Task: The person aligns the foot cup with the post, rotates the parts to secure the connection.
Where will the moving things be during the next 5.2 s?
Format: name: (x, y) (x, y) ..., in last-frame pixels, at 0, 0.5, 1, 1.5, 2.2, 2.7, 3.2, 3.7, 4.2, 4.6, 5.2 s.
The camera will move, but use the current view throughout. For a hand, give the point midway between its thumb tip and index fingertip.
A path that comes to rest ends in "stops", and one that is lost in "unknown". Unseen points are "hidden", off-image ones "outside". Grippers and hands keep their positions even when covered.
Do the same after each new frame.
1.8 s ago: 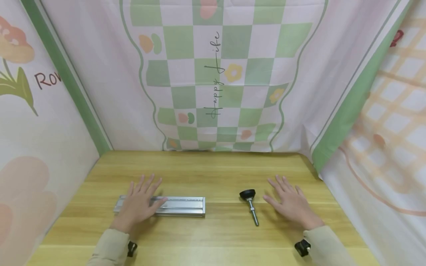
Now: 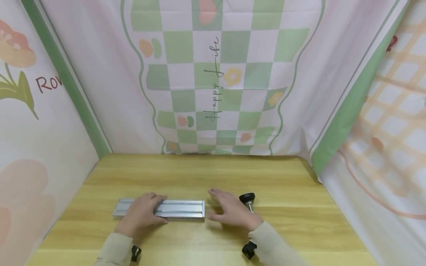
silver aluminum post: (160, 209) (160, 209) (160, 209) (160, 209) (163, 205) (167, 201) (176, 197) (186, 192) (194, 188) (201, 187) (208, 185)
left hand: (176, 210) (174, 210) (174, 210) (174, 210) (176, 207) (180, 202) (186, 199) (193, 196) (203, 193) (209, 191) (216, 189)
right hand: (216, 203) (204, 209) (206, 212) (205, 212) (207, 205) (211, 196) (214, 191) (218, 178) (221, 168) (224, 163) (228, 158)

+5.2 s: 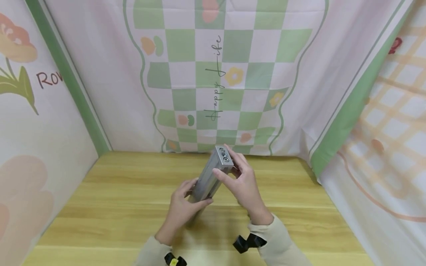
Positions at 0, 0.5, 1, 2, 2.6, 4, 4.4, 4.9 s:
silver aluminum post: (208, 184) (209, 184) (211, 182) (213, 185) (218, 184) stops
left hand: (216, 188) (219, 187) (218, 185) (223, 187) (228, 187) (226, 162) (229, 164) (229, 164)
right hand: (228, 158) (228, 158) (233, 156) (231, 154) (238, 154) (239, 154) (239, 155) (242, 160)

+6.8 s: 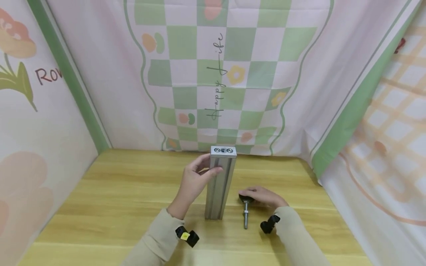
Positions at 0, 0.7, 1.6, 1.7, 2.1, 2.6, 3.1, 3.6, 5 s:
black foot cup with threaded stem: (246, 206) (245, 204) (252, 190) (252, 186) (253, 175) (257, 164) (259, 146) (252, 130) (229, 130)
right hand: (250, 195) (251, 194) (261, 180) (261, 175) (263, 162) (268, 149) (273, 128) (262, 113) (237, 115)

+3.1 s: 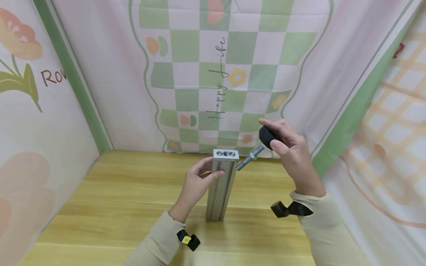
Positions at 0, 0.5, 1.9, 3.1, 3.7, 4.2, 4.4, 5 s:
black foot cup with threaded stem: (260, 148) (254, 132) (231, 131) stops
right hand: (274, 130) (264, 115) (239, 117) (233, 119) (243, 113) (237, 118) (234, 119) (239, 114)

